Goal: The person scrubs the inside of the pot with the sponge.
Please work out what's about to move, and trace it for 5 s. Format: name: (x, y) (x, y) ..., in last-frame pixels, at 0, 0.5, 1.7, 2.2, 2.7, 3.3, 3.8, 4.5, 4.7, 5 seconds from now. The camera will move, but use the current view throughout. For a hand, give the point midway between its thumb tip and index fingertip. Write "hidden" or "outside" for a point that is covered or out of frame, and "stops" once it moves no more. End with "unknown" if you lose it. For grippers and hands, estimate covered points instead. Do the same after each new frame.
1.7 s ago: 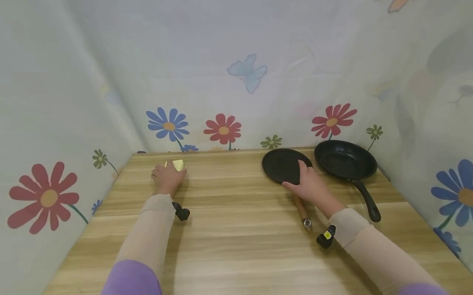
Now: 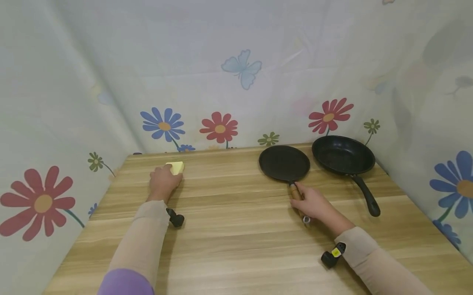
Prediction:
yellow sponge: (175, 169) (192, 163) (237, 154) (248, 156) (251, 159) (258, 161) (262, 167) (262, 174) (261, 176) (257, 178)
flat black pan with wooden handle: (285, 164) (271, 163) (245, 170) stops
left hand: (172, 170) (189, 163) (231, 156) (244, 158) (248, 159) (254, 162) (258, 166) (258, 174) (256, 176) (252, 179)
right hand: (288, 189) (276, 188) (255, 194) stops

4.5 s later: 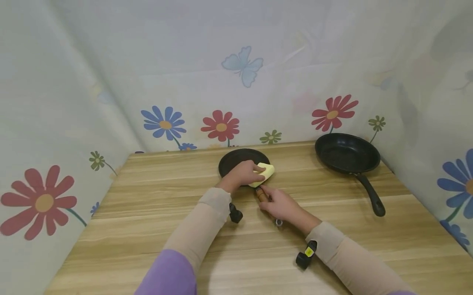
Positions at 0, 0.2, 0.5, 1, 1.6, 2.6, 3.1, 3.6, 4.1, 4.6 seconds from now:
yellow sponge: (264, 173) (263, 175) (259, 178) (248, 182) (234, 178) (226, 166) (228, 160) (233, 156) (240, 154) (253, 156)
left hand: (260, 173) (258, 175) (254, 178) (242, 181) (227, 179) (218, 166) (222, 161) (227, 157) (233, 156) (246, 158)

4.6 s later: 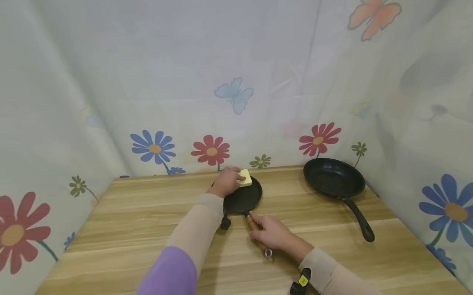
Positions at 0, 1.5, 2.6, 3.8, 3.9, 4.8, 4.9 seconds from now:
yellow sponge: (244, 178) (250, 199) (248, 186) (240, 185) (243, 187) (247, 197) (247, 197)
left hand: (237, 180) (242, 200) (241, 187) (233, 187) (235, 189) (240, 199) (240, 199)

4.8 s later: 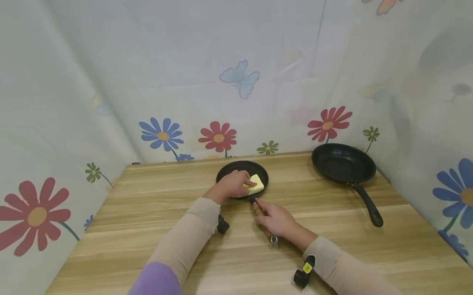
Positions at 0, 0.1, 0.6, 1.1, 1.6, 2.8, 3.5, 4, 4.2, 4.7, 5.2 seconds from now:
yellow sponge: (254, 184) (254, 185) (248, 181) (242, 173) (242, 173) (247, 188) (238, 184) (237, 179) (237, 175) (238, 173) (236, 172)
left hand: (246, 186) (246, 186) (241, 181) (235, 174) (235, 174) (239, 190) (232, 186) (230, 180) (232, 177) (231, 174) (228, 173)

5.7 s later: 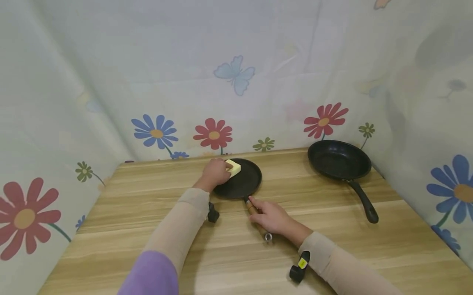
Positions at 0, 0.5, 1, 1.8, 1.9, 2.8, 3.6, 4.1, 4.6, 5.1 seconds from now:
yellow sponge: (232, 168) (239, 168) (250, 177) (241, 187) (239, 186) (205, 173) (168, 184) (150, 188) (149, 188) (145, 189)
flat black pan with wooden handle: (236, 178) (236, 178) (235, 178) (234, 178) (235, 178) (237, 178) (262, 172) (278, 170) (282, 170) (282, 170)
left hand: (226, 169) (234, 169) (244, 178) (234, 189) (232, 189) (201, 174) (167, 182) (150, 186) (148, 186) (146, 188)
right hand: (244, 204) (245, 204) (245, 204) (245, 204) (246, 204) (247, 202) (269, 194) (283, 191) (296, 181) (349, 172)

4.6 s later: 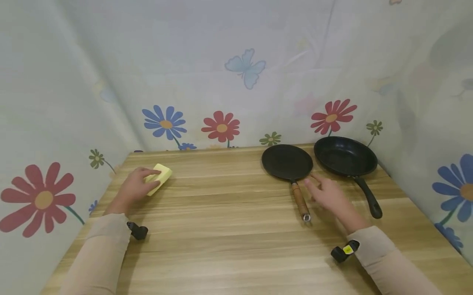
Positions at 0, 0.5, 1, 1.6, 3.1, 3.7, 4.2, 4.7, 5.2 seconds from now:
yellow sponge: (158, 178) (154, 179) (153, 181) (154, 183) (181, 168) (196, 152) (215, 148) (223, 151) (226, 154)
deep black frying pan: (346, 157) (346, 157) (346, 157) (346, 156) (265, 146) (238, 158) (227, 167) stops
left hand: (157, 176) (155, 178) (153, 180) (154, 181) (180, 167) (194, 155) (211, 149) (220, 151) (223, 156)
right hand: (302, 176) (355, 168) (354, 183) (350, 184) (278, 173) (253, 186) (242, 195) (241, 200) (240, 201)

